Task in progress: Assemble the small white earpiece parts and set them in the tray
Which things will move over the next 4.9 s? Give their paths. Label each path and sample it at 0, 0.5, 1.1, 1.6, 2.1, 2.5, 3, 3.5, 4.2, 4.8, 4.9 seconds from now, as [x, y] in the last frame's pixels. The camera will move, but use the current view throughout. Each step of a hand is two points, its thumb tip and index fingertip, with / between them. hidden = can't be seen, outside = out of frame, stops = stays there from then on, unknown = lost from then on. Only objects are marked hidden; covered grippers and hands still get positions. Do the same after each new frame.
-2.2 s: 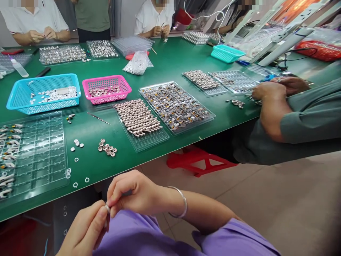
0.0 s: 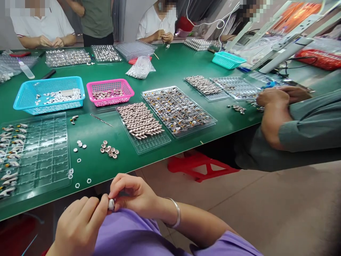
white earpiece with stem: [111, 204] [112, 199] [114, 174] [130, 132] hidden hidden hidden hidden hidden hidden hidden
white earpiece with orange ribbon cable: hidden hidden hidden hidden hidden [15, 151] [23, 152] [88, 177] [99, 184] [102, 184] [102, 184]
left hand: [100, 207]/[107, 199] [109, 208]/[108, 201] [116, 179]/[114, 192] [104, 183]/[106, 182] [60, 176]/[60, 175] [19, 153]/[15, 151] [35, 148]/[33, 155] [82, 173]/[80, 171] [91, 188]/[92, 190] stops
right hand: [112, 210]/[112, 201] [115, 202]/[113, 193] [111, 182]/[109, 171] [132, 134]/[129, 135] [126, 146]/[120, 145] [119, 160]/[113, 160] [104, 169]/[96, 170] [84, 186]/[84, 170] [94, 187]/[90, 184] [99, 185]/[101, 187] [99, 186]/[100, 187]

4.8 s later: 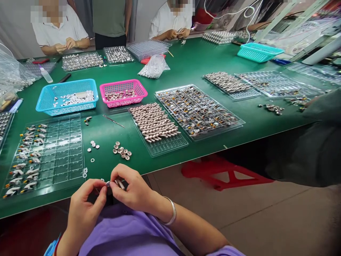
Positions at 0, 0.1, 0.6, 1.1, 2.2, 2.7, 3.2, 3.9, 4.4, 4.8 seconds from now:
white earpiece with orange ribbon cable: [116, 184] [116, 184] [116, 184] [116, 185] [122, 179] [124, 174] [122, 183] [123, 183] [119, 185] [119, 185]
small round white cap: [97, 146] [97, 146] [97, 146] [97, 146] [97, 146] [98, 145] [107, 171] [110, 186] stops
left hand: [105, 189]/[108, 189] [105, 189]/[107, 190] [105, 191]/[107, 195] [106, 193]/[107, 195] [97, 170]/[96, 171] [99, 144]/[99, 147] [106, 179]/[104, 170] [109, 190]/[109, 185] stops
right hand: [113, 185]/[114, 187] [113, 186]/[114, 187] [110, 189]/[114, 187] [112, 190]/[114, 187] [120, 181]/[123, 180] [118, 176]/[123, 176] [116, 185]/[119, 187] [115, 187]/[119, 187] [112, 189]/[116, 189] [112, 190]/[116, 189]

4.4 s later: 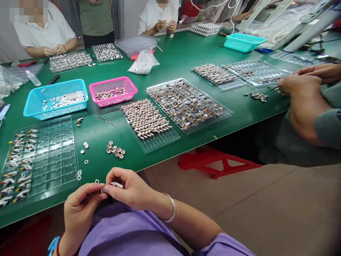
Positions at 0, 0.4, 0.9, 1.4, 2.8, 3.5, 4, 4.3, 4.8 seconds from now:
white earpiece with orange ribbon cable: [112, 186] [112, 186] [111, 191] [113, 187] [115, 177] [115, 181] [115, 182] [115, 182] [111, 184]
small round white cap: [103, 190] [103, 190] [102, 197] [106, 187] [109, 179] [108, 182] [108, 183] [108, 185] [107, 186]
left hand: [105, 194]/[103, 189] [104, 193]/[102, 189] [100, 202]/[90, 197] [105, 188]/[92, 182] [110, 184]/[106, 178] [109, 187]/[106, 183] [108, 188]/[104, 184] [107, 190]/[104, 186] [106, 190]/[103, 185]
right hand: [105, 191]/[109, 190] [105, 191]/[110, 190] [103, 200]/[106, 194] [109, 192]/[109, 189] [111, 179]/[115, 181] [111, 183]/[114, 185] [111, 184]/[114, 186] [109, 185]/[113, 187] [110, 183]/[112, 189]

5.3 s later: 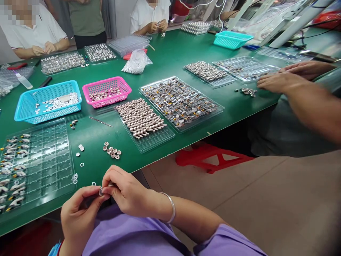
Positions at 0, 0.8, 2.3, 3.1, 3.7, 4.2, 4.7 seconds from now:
white earpiece with orange ribbon cable: [106, 189] [105, 189] [108, 198] [102, 191] [108, 193] [109, 194] [113, 194]
left hand: [104, 194]/[100, 191] [103, 196]/[100, 192] [109, 197]/[107, 199] [104, 196]/[100, 188] [108, 194]/[107, 191] [112, 196]/[105, 194] [104, 198]/[108, 197]
right hand: [105, 187]/[108, 194] [104, 188]/[106, 194] [99, 199]/[107, 198] [102, 192]/[102, 190] [112, 193]/[104, 191] [111, 196]/[108, 189] [117, 194]/[114, 189]

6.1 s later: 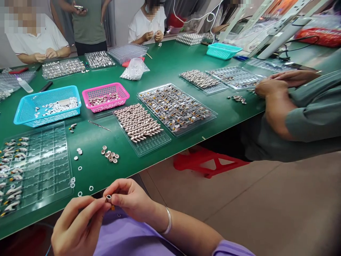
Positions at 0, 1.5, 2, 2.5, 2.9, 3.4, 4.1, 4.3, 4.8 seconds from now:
white earpiece with orange ribbon cable: [109, 200] [107, 199] [106, 197] [107, 203] [107, 205] [106, 208] [105, 203] [105, 208] [102, 199]
left hand: [98, 205]/[104, 202] [100, 199]/[98, 190] [104, 198]/[102, 202] [104, 197]/[99, 205] [107, 199]/[101, 206] [107, 202]/[100, 204] [103, 203]/[103, 198] [106, 208]/[108, 204] [105, 203]/[106, 201]
right hand: [112, 201]/[107, 195] [110, 204]/[106, 194] [108, 204]/[108, 193] [109, 208]/[106, 198] [108, 212]/[108, 200] [108, 214]/[107, 202] [105, 211]/[103, 202] [103, 209]/[101, 205] [108, 208]/[104, 205]

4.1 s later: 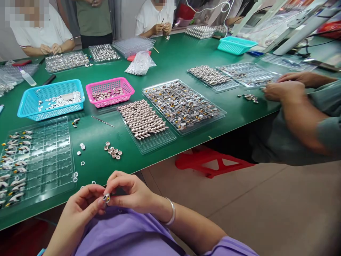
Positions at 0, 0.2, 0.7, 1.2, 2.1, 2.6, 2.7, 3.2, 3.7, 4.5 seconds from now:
white earpiece with orange ribbon cable: [107, 198] [107, 204] [105, 194] [107, 192] [107, 190] [106, 191] [106, 189] [107, 190] [107, 195] [108, 201]
left hand: [105, 199]/[105, 193] [108, 204]/[110, 199] [107, 198]/[109, 196] [107, 196]/[109, 195] [107, 196]/[108, 197] [106, 194]/[107, 196] [105, 194]/[106, 196] [105, 197]/[107, 191] [109, 198]/[111, 209] [108, 204]/[107, 227]
right hand: [107, 206]/[105, 197] [106, 204]/[103, 200] [110, 203]/[106, 200] [114, 196]/[108, 196] [117, 197]/[106, 192] [114, 194]/[103, 188] [114, 195]/[103, 190] [113, 195]/[106, 193] [112, 196]/[106, 195] [110, 204]/[108, 203]

